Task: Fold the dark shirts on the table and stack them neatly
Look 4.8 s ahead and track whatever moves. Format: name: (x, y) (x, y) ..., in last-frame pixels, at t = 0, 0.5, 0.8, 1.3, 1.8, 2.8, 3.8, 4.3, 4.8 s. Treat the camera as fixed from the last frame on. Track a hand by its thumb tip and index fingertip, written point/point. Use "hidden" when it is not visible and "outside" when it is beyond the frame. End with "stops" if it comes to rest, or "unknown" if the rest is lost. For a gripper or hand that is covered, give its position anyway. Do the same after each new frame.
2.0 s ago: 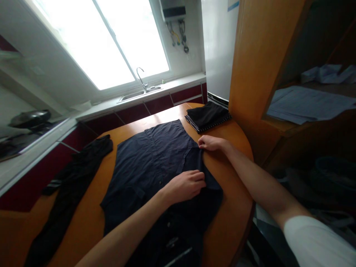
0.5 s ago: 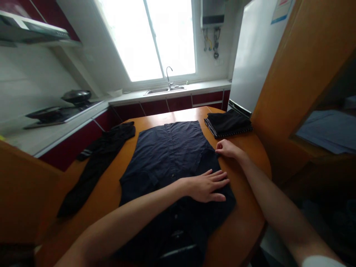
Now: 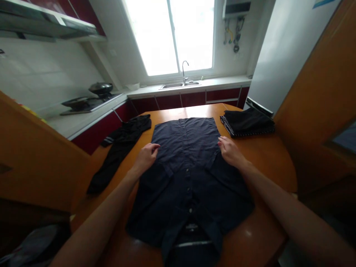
left hand: (158, 149)/(162, 147) (142, 150)/(146, 149) (148, 152)/(151, 150) (138, 149)/(142, 148) (166, 158)/(169, 153) (216, 155)/(219, 157) (229, 162)/(232, 160) (232, 172)/(232, 158) (231, 176)/(237, 164)
right hand: (218, 143)/(216, 139) (242, 131)/(238, 132) (223, 143)/(224, 145) (220, 147)/(220, 146) (234, 136)/(232, 139) (225, 145)/(228, 151) (234, 140)/(231, 141) (227, 153)/(231, 155) (231, 151)/(235, 152)

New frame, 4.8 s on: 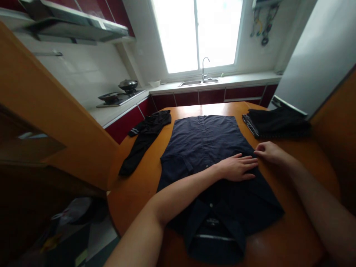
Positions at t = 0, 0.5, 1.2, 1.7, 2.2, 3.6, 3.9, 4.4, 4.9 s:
left hand: (254, 177)/(261, 165) (254, 175)/(260, 165) (252, 167)/(253, 154) (257, 176)/(262, 160) (258, 189)/(267, 169) (257, 179)/(265, 169) (252, 163)/(257, 157) (233, 132)/(234, 132) (250, 121)/(251, 123)
right hand: (252, 151)/(257, 153) (249, 152)/(251, 154) (254, 153)/(257, 155) (253, 153)/(259, 154) (255, 156)/(260, 155) (251, 151)/(258, 154) (251, 152)/(259, 155) (255, 139)/(260, 149) (259, 138)/(255, 138)

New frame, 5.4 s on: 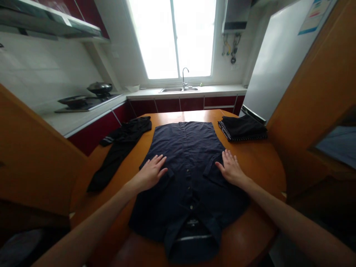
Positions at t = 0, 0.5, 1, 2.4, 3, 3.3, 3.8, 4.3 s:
left hand: (167, 169)/(167, 159) (171, 180)/(173, 166) (175, 189)/(181, 173) (172, 178)/(177, 168) (178, 194)/(187, 182) (175, 257)/(188, 212) (172, 251)/(188, 217) (176, 207)/(178, 210)
right hand: (217, 162)/(223, 152) (216, 162)/(223, 152) (209, 169)/(210, 157) (239, 147)/(239, 142) (235, 148)/(234, 143) (218, 190)/(210, 175) (217, 244)/(200, 218) (209, 203)/(204, 203)

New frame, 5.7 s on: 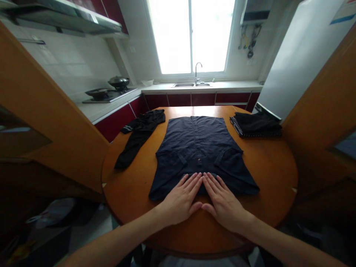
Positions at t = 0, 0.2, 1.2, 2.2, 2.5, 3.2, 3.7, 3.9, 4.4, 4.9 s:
left hand: (203, 205)/(206, 179) (202, 205)/(205, 179) (190, 213)/(194, 187) (195, 214)/(204, 193) (203, 211)/(207, 184) (188, 191)/(191, 179) (182, 211)/(200, 197) (187, 197)/(197, 193) (192, 173)/(191, 172) (186, 198)/(190, 195)
right hand: (204, 203)/(201, 178) (208, 202)/(203, 178) (219, 207)/(214, 181) (214, 214)/(206, 191) (206, 202)/(200, 180) (218, 183)/(215, 173) (222, 214)/(211, 201) (219, 195)/(215, 195) (211, 169)/(214, 173) (220, 196)/(216, 195)

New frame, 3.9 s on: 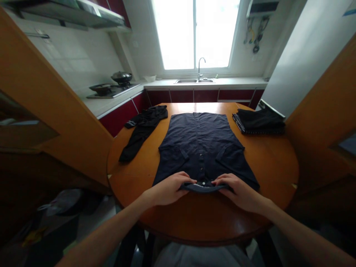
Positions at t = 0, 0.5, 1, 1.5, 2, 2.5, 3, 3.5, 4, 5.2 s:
left hand: (189, 189)/(198, 186) (193, 167)/(192, 166) (188, 190)/(191, 187) (187, 176)/(189, 168) (199, 197)/(204, 177) (181, 209)/(185, 185) (160, 194)/(159, 191) (161, 188)/(159, 192) (162, 186)/(159, 192) (209, 197)/(208, 173)
right hand: (219, 189)/(215, 188) (212, 164)/(214, 167) (221, 189)/(216, 188) (217, 171)/(214, 167) (211, 194)/(205, 174) (232, 198)/(228, 176) (248, 185)/(244, 180) (250, 188)/(251, 193) (251, 190)/(253, 195) (208, 192)/(205, 172)

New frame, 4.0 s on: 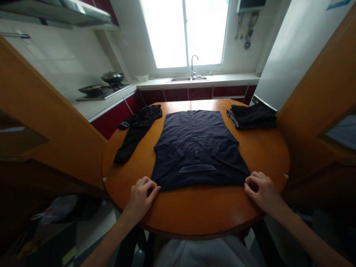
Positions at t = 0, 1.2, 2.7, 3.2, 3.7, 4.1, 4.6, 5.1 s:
navy button-up shirt: (196, 147) (196, 147) (196, 147) (196, 147) (196, 146) (196, 143) (195, 138) (195, 138)
left hand: (159, 185)/(156, 191) (205, 193)/(204, 169) (202, 192)/(202, 169) (192, 182)/(199, 171) (176, 182)/(191, 172) (183, 173)/(191, 172) (181, 159)/(183, 158) (169, 157)/(171, 156)
right hand: (246, 183)/(248, 188) (205, 188)/(200, 169) (200, 188)/(199, 167) (211, 182)/(202, 170) (219, 178)/(204, 172) (215, 171)/(209, 172) (208, 157)/(210, 155) (220, 154)/(225, 154)

